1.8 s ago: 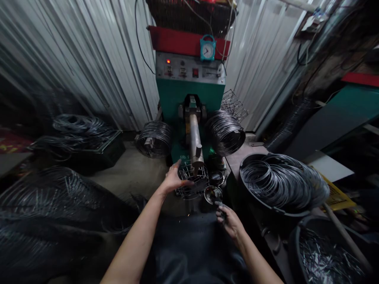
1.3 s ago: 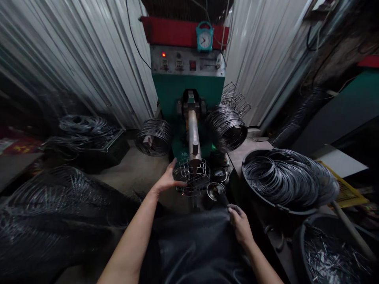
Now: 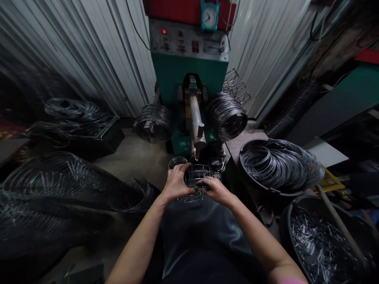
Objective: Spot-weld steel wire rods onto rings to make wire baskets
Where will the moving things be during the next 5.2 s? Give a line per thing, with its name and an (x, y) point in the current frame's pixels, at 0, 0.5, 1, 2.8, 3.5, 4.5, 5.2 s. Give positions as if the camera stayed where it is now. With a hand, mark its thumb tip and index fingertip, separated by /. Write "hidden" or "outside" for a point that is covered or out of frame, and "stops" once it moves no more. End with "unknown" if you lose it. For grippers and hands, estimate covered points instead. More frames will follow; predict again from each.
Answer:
round wire basket: (197, 182) (195, 176) (196, 169) hidden (198, 188) (196, 173) (196, 166)
left hand: (194, 189)/(192, 164) (191, 180)/(190, 157) (193, 172)/(188, 151) unknown
right hand: (200, 189)/(195, 186) (199, 179)/(194, 177) (198, 170)/(194, 168) (223, 198)/(221, 195) (201, 194)/(195, 190) (202, 177)/(194, 175) (204, 171)/(202, 164)

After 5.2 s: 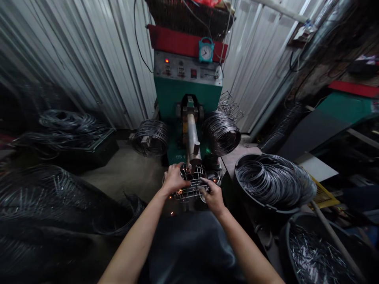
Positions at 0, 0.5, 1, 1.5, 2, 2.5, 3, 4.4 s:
round wire basket: (191, 181) (189, 179) (192, 192) (190, 190) (191, 189) (185, 207) (112, 219) (120, 224)
round wire grid frame: hidden hidden hidden hidden hidden (196, 183) (188, 197) (187, 250)
left hand: (189, 181)/(183, 163) (189, 177)/(182, 160) (189, 191)/(184, 170) (189, 170)/(185, 171) (182, 160)/(181, 159) (170, 210)/(175, 208) (92, 211)/(101, 209) (167, 235)/(170, 216)
right hand: (198, 187)/(197, 180) (212, 214)/(212, 215) (212, 235)/(212, 237) (207, 175)/(205, 175) (197, 164)/(197, 167) (199, 172)/(202, 176) (194, 191)/(196, 194) (208, 242)/(215, 251)

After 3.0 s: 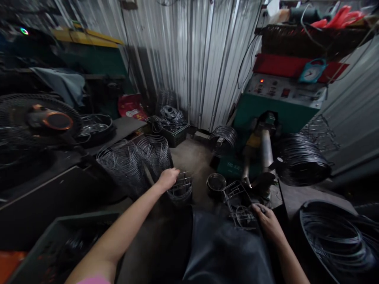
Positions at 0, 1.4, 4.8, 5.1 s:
round wire grid frame: (242, 207) (222, 255) (226, 249) (225, 253)
steel wire ring: hidden hidden (356, 255) outside
left hand: (176, 176)/(178, 177) (218, 226)/(219, 213) (207, 260)/(212, 221) unknown
right hand: (252, 205)/(249, 209) (245, 266)/(251, 282) (359, 228)/(363, 230) (301, 257)/(296, 249)

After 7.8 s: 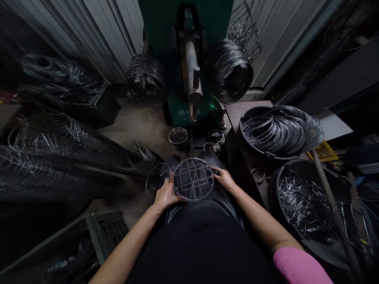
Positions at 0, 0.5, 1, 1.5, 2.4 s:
steel wire ring: (159, 181) (159, 181) (159, 181) (159, 181) (186, 156)
left hand: (187, 200)/(174, 173) (174, 176)/(173, 170) (179, 176)/(178, 170) unknown
right hand: (211, 176)/(208, 167) (214, 173)/(212, 167) (213, 171)/(209, 166) (212, 174)/(209, 167) (207, 165)/(202, 162)

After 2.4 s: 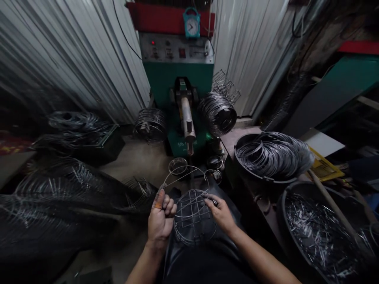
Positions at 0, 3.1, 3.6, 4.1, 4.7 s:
wire hoop frame with crossbars: hidden outside outside (287, 187) (211, 194)
right hand: (205, 198)/(200, 195) outside outside (334, 195)/(322, 197) (233, 179)/(235, 185)

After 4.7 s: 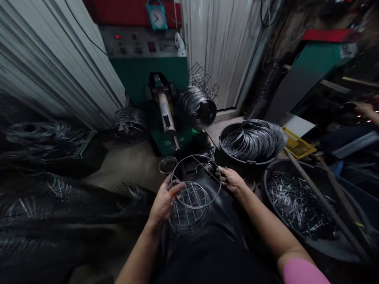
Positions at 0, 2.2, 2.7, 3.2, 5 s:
round wire grid frame: (189, 208) (189, 208) (189, 208) (191, 205) (184, 220)
steel wire ring: (189, 212) (189, 212) (189, 212) (193, 206) (184, 224)
wire hoop frame with crossbars: (196, 181) outside (359, 214) (360, 210) (360, 210)
right hand: (215, 165)/(218, 171) outside (336, 217)/(346, 215) (298, 202)/(300, 200) (271, 184)/(271, 188)

